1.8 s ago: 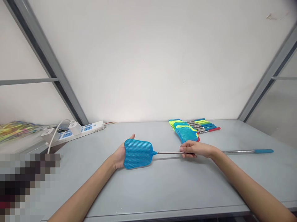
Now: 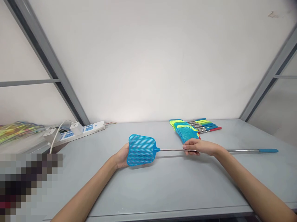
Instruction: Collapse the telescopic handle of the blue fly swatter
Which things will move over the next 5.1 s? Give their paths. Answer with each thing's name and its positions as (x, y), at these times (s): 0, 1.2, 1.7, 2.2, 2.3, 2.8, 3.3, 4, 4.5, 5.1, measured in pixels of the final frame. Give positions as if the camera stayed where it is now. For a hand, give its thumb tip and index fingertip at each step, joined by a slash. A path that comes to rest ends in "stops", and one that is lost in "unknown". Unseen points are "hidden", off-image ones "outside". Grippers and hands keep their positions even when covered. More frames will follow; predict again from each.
extended blue fly swatter: (175, 150) (176, 149) (176, 150) (175, 152) (175, 152) (174, 151) (173, 151) (171, 153) stops
left hand: (140, 142)/(151, 144) (136, 135)/(148, 141) (127, 131)/(137, 145) unknown
right hand: (184, 147)/(189, 156) (185, 146)/(189, 155) (185, 148)/(189, 156) (183, 149)/(188, 158) (183, 149)/(188, 158) (183, 149)/(186, 157) (190, 151)/(195, 155) (187, 152)/(194, 158) (188, 157)/(196, 160) (187, 155)/(195, 160)

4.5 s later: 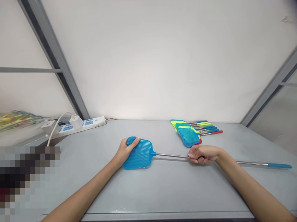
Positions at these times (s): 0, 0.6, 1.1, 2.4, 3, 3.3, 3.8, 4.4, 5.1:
left hand: (140, 140)/(136, 148) (137, 135)/(137, 146) (136, 134)/(143, 139) (141, 138)/(144, 138) stops
right hand: (189, 158)/(197, 162) (189, 156)/(195, 162) (188, 154)/(194, 162) (188, 153)/(193, 162) (187, 152)/(190, 162) stops

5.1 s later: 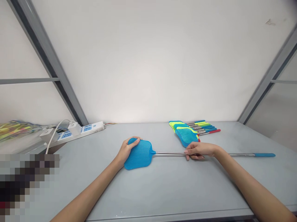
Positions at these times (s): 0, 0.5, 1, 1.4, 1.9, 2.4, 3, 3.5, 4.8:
left hand: (140, 140)/(142, 141) (140, 140)/(141, 141) (138, 142)/(137, 148) (139, 143)/(139, 147) (139, 142)/(140, 145) (140, 141)/(138, 142) (138, 139)/(134, 145) (136, 140)/(133, 145) (138, 140)/(136, 143)
right hand: (186, 152)/(189, 161) (189, 151)/(195, 156) (188, 152)/(196, 158) (189, 156)/(196, 161) (189, 154)/(195, 162) (189, 152)/(194, 161) (190, 153)/(195, 156) (187, 153)/(196, 159) (184, 155)/(187, 159)

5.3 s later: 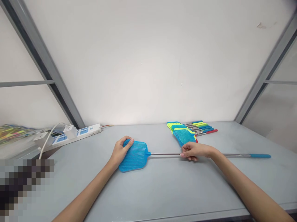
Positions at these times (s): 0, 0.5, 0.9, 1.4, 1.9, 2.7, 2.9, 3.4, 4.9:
extended blue fly swatter: (168, 154) (160, 152) (160, 157) (162, 158) (161, 156) (162, 157) (164, 159) (164, 159) (167, 161)
left hand: (134, 140)/(133, 143) (128, 139)/(127, 140) (127, 142)/(126, 144) (126, 141)/(125, 142) (127, 140)/(127, 141) (127, 142)/(126, 143) (128, 142)/(127, 143) (131, 142)/(130, 145) (132, 141)/(131, 143)
right hand: (183, 157)/(189, 157) (187, 156)/(191, 155) (184, 156)/(189, 159) (183, 159)/(190, 163) (182, 155)/(185, 163) (178, 156)/(185, 162) (179, 159)/(186, 165) (178, 157)/(182, 166) (176, 160)/(178, 170)

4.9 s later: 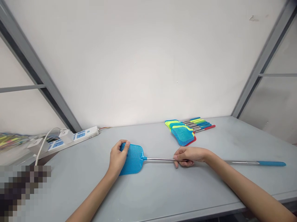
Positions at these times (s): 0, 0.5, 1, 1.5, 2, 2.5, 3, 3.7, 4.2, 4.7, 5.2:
extended blue fly swatter: (166, 160) (163, 156) (161, 154) (165, 159) (166, 159) (164, 158) (165, 162) (168, 168) (168, 168) (166, 167) (163, 163)
left hand: (129, 142)/(129, 145) (128, 140)/(127, 142) (125, 142)/(124, 143) (126, 146)/(125, 148) (128, 145)/(127, 148) (137, 147)/(138, 146) (151, 166)/(148, 171) (148, 171)/(144, 180) (153, 172)/(146, 179) (154, 169)/(150, 177) (151, 165)/(147, 174)
right hand: (175, 159)/(178, 168) (179, 160)/(183, 160) (177, 152)/(184, 157) (179, 158)/(187, 163) (180, 158)/(186, 165) (177, 156)/(179, 165) (181, 162)/(184, 163) (177, 168)/(184, 174) (175, 168)/(180, 178) (175, 165)/(176, 170) (175, 161)/(177, 165)

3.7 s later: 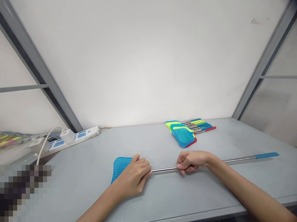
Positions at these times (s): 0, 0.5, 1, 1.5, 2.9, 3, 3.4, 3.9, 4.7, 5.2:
extended blue fly swatter: (169, 169) (169, 170) (167, 168) (164, 164) (163, 163) (164, 163) (165, 163) (166, 162) (168, 164) (163, 160)
left hand: (149, 172)/(145, 180) (154, 173)/(147, 180) (156, 170)/(151, 178) (152, 166)/(148, 175) (149, 166)/(146, 175) (148, 166)/(146, 174) (150, 167)/(148, 174) (151, 166)/(147, 174) (152, 167)/(150, 174) (150, 163)/(147, 171)
right hand: (178, 169)/(185, 175) (176, 169)/(181, 179) (176, 166)/(177, 171) (177, 162)/(178, 166) (184, 157)/(191, 162) (183, 159)/(191, 162) (182, 160)/(190, 164) (179, 162)/(181, 165) (176, 164)/(181, 172) (182, 159)/(186, 160)

